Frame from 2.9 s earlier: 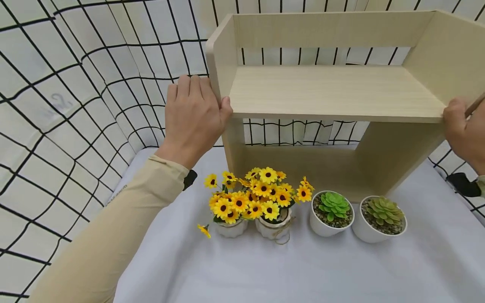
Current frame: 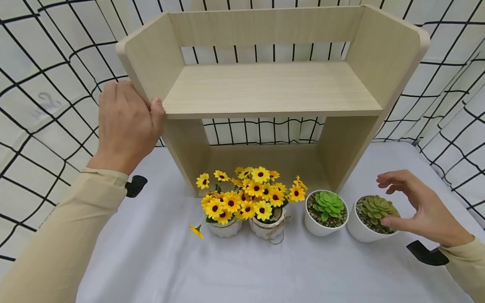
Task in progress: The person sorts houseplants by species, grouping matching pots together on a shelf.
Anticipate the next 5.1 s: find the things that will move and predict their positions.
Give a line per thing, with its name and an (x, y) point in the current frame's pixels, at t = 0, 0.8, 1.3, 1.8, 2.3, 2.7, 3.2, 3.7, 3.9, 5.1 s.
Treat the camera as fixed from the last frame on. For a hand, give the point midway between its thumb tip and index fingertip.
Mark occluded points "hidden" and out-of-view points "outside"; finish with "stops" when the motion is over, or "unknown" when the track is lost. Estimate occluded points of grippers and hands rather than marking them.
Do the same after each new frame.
olive-green succulent in white pot: (374, 219) (374, 219) (375, 218) (375, 217) (375, 216) (379, 200) (384, 180) (377, 165) (372, 154) (291, 67)
right hand: (367, 200) (364, 211) (367, 215) (368, 215) (367, 213) (370, 199) (377, 181) (369, 165) (365, 154) (289, 62)

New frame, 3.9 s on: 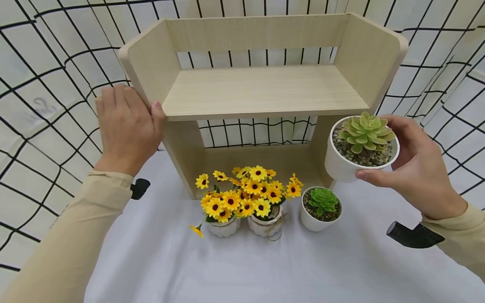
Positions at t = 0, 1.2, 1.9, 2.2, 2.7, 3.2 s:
olive-green succulent in white pot: (361, 149) (285, 70) (276, 51) (260, 46) (254, 50) hidden
right hand: (355, 149) (282, 65) (271, 43) (256, 38) (249, 40) unknown

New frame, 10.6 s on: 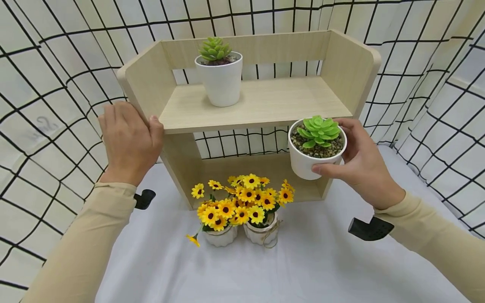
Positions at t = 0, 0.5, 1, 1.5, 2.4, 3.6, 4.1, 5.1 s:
bright green succulent in white pot: (316, 148) (315, 118) (305, 87) (288, 76) (279, 70) stops
right hand: (310, 148) (309, 114) (300, 84) (282, 70) (272, 62) (284, 80) (288, 116) (292, 189)

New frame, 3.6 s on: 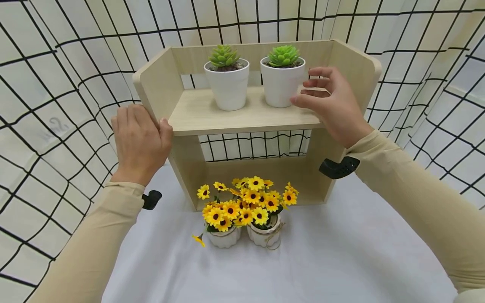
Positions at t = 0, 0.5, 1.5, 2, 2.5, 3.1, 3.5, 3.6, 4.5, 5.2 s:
right hand: (289, 86) (293, 120) (296, 190) (283, 202) (271, 212) (262, 214) (261, 216) (261, 216) (265, 214) (265, 213)

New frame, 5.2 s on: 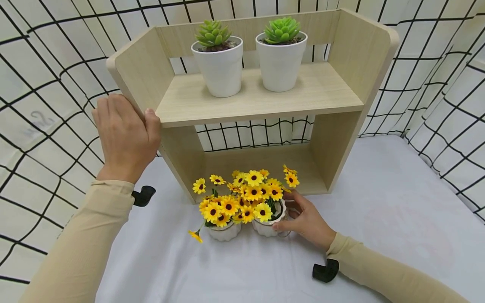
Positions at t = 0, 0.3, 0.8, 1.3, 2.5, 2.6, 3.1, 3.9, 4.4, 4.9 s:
yellow flowers in pot with twine bow: (266, 204) (266, 204) (269, 195) (276, 181) (280, 154) (280, 153) (279, 150) stops
right hand: (266, 207) (266, 206) (269, 201) (275, 189) (278, 160) (278, 159) (276, 156) (280, 164) (277, 179) (258, 202)

